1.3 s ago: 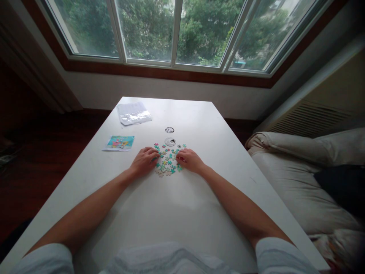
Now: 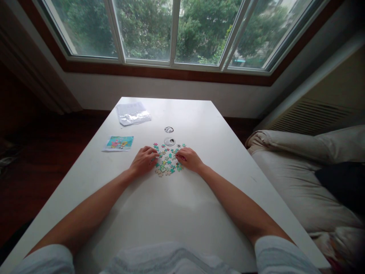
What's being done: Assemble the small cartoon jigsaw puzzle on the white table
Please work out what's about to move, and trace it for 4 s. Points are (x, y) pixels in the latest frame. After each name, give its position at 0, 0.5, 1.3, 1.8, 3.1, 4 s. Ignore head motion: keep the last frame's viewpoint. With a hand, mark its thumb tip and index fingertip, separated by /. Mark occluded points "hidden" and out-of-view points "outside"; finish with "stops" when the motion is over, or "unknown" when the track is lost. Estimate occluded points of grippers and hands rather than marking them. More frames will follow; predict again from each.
left hand: (157, 159)/(160, 157) (159, 161)/(163, 159) (151, 157)/(155, 156) (153, 160)/(156, 157) (153, 157)/(154, 154) (155, 158)/(156, 156)

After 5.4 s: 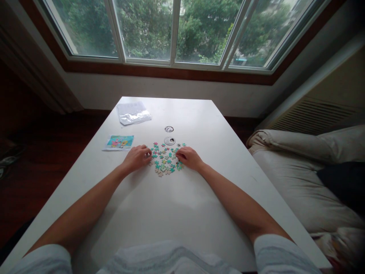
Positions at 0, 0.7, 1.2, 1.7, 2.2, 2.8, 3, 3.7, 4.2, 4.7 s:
left hand: (152, 157)/(151, 157) (148, 154)/(149, 154) (150, 152)/(149, 153) (149, 153)/(149, 155) (148, 163)/(149, 162) (142, 160)/(143, 159) (144, 161)/(147, 159) (147, 159)/(149, 160) (152, 164)/(153, 164) (153, 160)/(154, 161)

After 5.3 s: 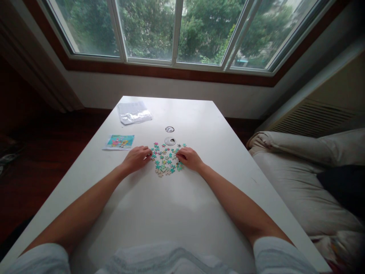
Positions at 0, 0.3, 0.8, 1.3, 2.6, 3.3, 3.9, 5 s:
left hand: (151, 156)/(151, 158) (158, 170)/(159, 169) (158, 170)/(160, 171) (153, 167)/(152, 168) (148, 167)/(147, 169) (159, 167)/(160, 167) (163, 169)/(162, 168) (171, 175)/(177, 170)
right hand: (177, 157)/(177, 158) (177, 157)/(177, 158) (168, 176)/(170, 172) (167, 174)/(168, 173) (171, 168)/(171, 169) (184, 151)/(184, 154) (189, 164)/(183, 164) (178, 163)/(176, 161)

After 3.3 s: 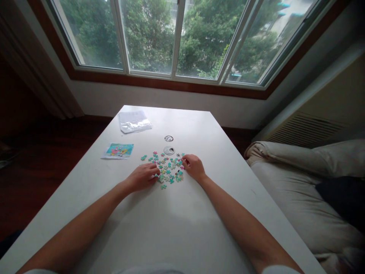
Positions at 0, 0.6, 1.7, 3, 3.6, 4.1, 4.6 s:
loose cartoon jigsaw pieces: (167, 169) (166, 166) (162, 162) stops
left hand: (156, 177)/(158, 176) (161, 179)/(160, 178) (169, 185)/(176, 180) (167, 182)/(173, 175) stops
right hand: (182, 160)/(183, 163) (187, 174)/(182, 173) (176, 172)/(175, 170) (180, 169)/(180, 169) (181, 175)/(181, 172) (179, 174)/(179, 171) (180, 169)/(182, 170)

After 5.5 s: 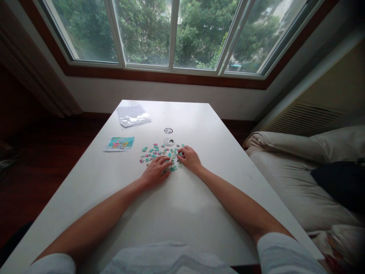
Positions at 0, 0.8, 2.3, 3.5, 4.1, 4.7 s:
loose cartoon jigsaw pieces: (164, 154) (166, 159) stops
left hand: (169, 171)/(174, 164) (156, 160)/(153, 149) (159, 162)/(160, 152) (163, 161)/(167, 162) (158, 156)/(161, 157) (161, 161)/(164, 160)
right hand: (178, 155)/(178, 153) (180, 155)/(179, 152) (182, 155)/(181, 155) (181, 160)/(176, 160) stops

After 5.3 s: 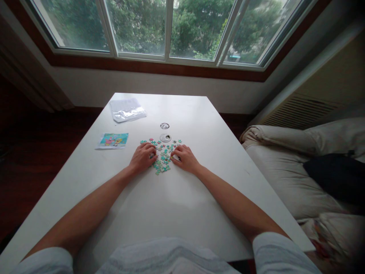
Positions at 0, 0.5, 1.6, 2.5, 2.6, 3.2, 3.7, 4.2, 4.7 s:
left hand: (157, 156)/(157, 155) (152, 151)/(154, 150) (137, 144)/(142, 142) (144, 160)/(146, 161) (144, 162)/(144, 162) (145, 161)/(145, 161) (147, 158)/(146, 159) (146, 159)/(147, 159) (148, 162)/(147, 162)
right hand: (172, 160)/(172, 157) (175, 154)/(174, 155) (181, 150)/(180, 152) stops

